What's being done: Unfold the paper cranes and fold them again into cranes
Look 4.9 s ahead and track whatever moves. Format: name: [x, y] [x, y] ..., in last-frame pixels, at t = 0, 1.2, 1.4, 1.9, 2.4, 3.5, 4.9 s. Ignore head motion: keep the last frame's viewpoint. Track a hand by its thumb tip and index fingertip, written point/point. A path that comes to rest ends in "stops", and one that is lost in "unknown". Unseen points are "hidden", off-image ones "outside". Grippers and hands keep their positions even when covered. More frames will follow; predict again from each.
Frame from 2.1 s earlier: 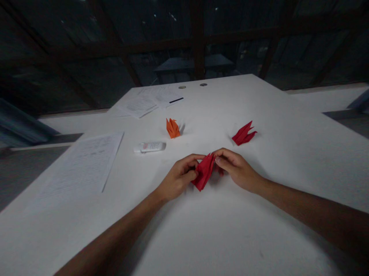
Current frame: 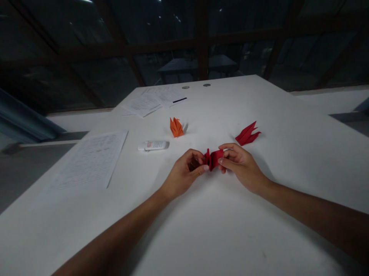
red paper crane: [213, 159] [202, 155] [202, 156] [209, 167] [211, 164] [209, 152] [215, 168]
left hand: [210, 167]/[203, 162] [195, 153]/[192, 155] [195, 153]/[192, 155] [204, 161]/[204, 158] [203, 161]/[202, 153] [194, 152]/[192, 154] [208, 167]/[212, 163]
right hand: [218, 160]/[219, 150] [216, 168]/[217, 166] [215, 170]/[214, 170] [215, 165]/[213, 159] [216, 163]/[218, 163] [224, 152]/[223, 149] [221, 167]/[222, 166]

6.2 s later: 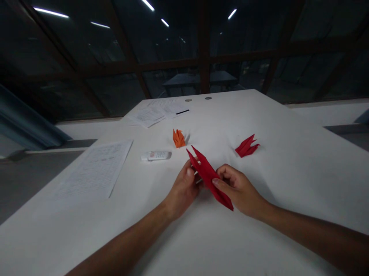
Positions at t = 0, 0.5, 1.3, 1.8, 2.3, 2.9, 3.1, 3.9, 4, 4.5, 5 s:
red paper crane: [210, 178] [211, 180] [212, 175] [213, 178] [211, 182] [212, 183] [211, 183] [212, 186] stops
left hand: [194, 167]/[204, 162] [212, 176]/[203, 162] [212, 177]/[211, 182] [210, 177]/[206, 180] [215, 183]/[208, 171] [213, 179]/[206, 180] [212, 177]/[204, 175] [211, 179]/[201, 167] [210, 179]/[200, 165] [215, 183]/[207, 179] [213, 184]/[209, 181]
right hand: [213, 179]/[216, 183] [214, 180]/[214, 179] [216, 177]/[219, 181] [216, 176]/[216, 178] [215, 179]/[215, 188] [214, 178]/[219, 189] [214, 178]/[213, 180] [218, 174]/[217, 178] [217, 176]/[218, 182] [214, 183]/[213, 185] [215, 183]/[215, 183]

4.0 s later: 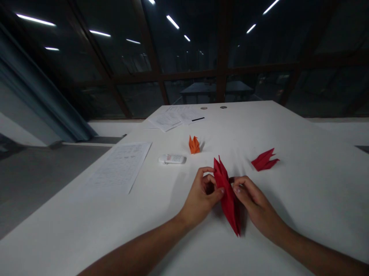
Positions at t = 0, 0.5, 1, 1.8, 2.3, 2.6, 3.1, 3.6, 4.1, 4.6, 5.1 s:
red paper crane: [227, 195] [228, 198] [229, 198] [228, 200] [229, 199] [230, 196] [229, 199] [227, 202] [228, 195] [229, 199] [230, 204]
left hand: [227, 189]/[216, 173] [231, 194]/[223, 189] [231, 195]/[225, 191] [229, 195]/[223, 189] [229, 190]/[219, 180] [232, 193]/[226, 193] [231, 191]/[221, 179] [228, 186]/[223, 176] [228, 187]/[224, 184] [225, 185]/[224, 189] [229, 188]/[225, 188]
right hand: [234, 187]/[234, 193] [230, 194]/[228, 196] [231, 194]/[231, 194] [230, 195]/[230, 194] [232, 193]/[233, 193] [233, 191]/[233, 192] [233, 189]/[232, 194] [231, 188]/[232, 195] [231, 189]/[231, 182] [230, 191]/[232, 187] [235, 187]/[232, 193]

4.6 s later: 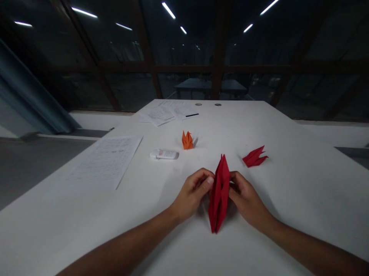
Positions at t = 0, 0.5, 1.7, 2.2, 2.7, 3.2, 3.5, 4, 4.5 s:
left hand: [216, 180]/[215, 184] [220, 183]/[216, 183] [219, 184]/[211, 186] [218, 182]/[211, 181] [218, 181]/[210, 167] [216, 187]/[218, 172] [217, 183]/[215, 166] [222, 187]/[214, 183] [217, 179]/[212, 181]
right hand: [221, 186]/[223, 182] [226, 183]/[223, 188] [224, 182]/[227, 181] [221, 186]/[222, 192] [223, 184]/[223, 180] [225, 180]/[225, 181] [224, 180]/[223, 179] [221, 187]/[222, 189] [222, 183]/[227, 193]

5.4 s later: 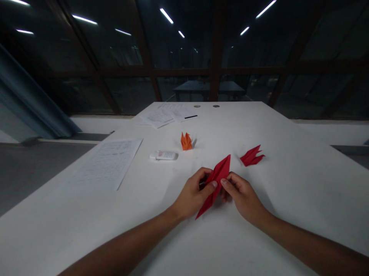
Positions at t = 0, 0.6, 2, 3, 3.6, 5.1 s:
red paper crane: [214, 186] [214, 188] [213, 195] [214, 185] stops
left hand: [217, 182]/[217, 178] [214, 175]/[215, 178] [218, 195]/[216, 175] [214, 180]/[212, 171] [213, 181]/[208, 177] [211, 177]/[209, 176]
right hand: [221, 179]/[223, 189] [222, 178]/[224, 189] [222, 189]/[217, 184] [221, 186]/[216, 173] [220, 181]/[222, 186] [222, 179]/[226, 182]

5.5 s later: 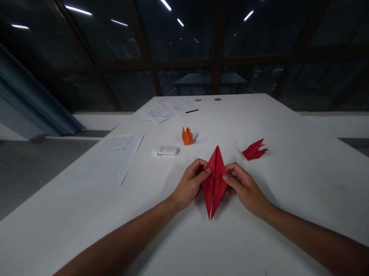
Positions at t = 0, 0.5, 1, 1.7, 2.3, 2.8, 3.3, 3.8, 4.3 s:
red paper crane: [214, 181] [220, 178] [217, 181] [218, 182] [216, 178] [217, 180] [218, 173] [217, 177] [219, 179]
left hand: [212, 169]/[210, 171] [215, 176]/[216, 167] [220, 180]/[211, 169] [213, 169]/[209, 158] [208, 164]/[209, 157] [214, 177]/[210, 162] [208, 164]/[210, 169] [214, 171]/[213, 166] [215, 175]/[214, 166]
right hand: [222, 174]/[224, 176] [227, 169]/[227, 170] [222, 176]/[220, 169] [223, 175]/[223, 165] [223, 174]/[218, 165] [225, 173]/[223, 164] [224, 175]/[226, 163] [223, 176]/[221, 168] [221, 180]/[220, 174]

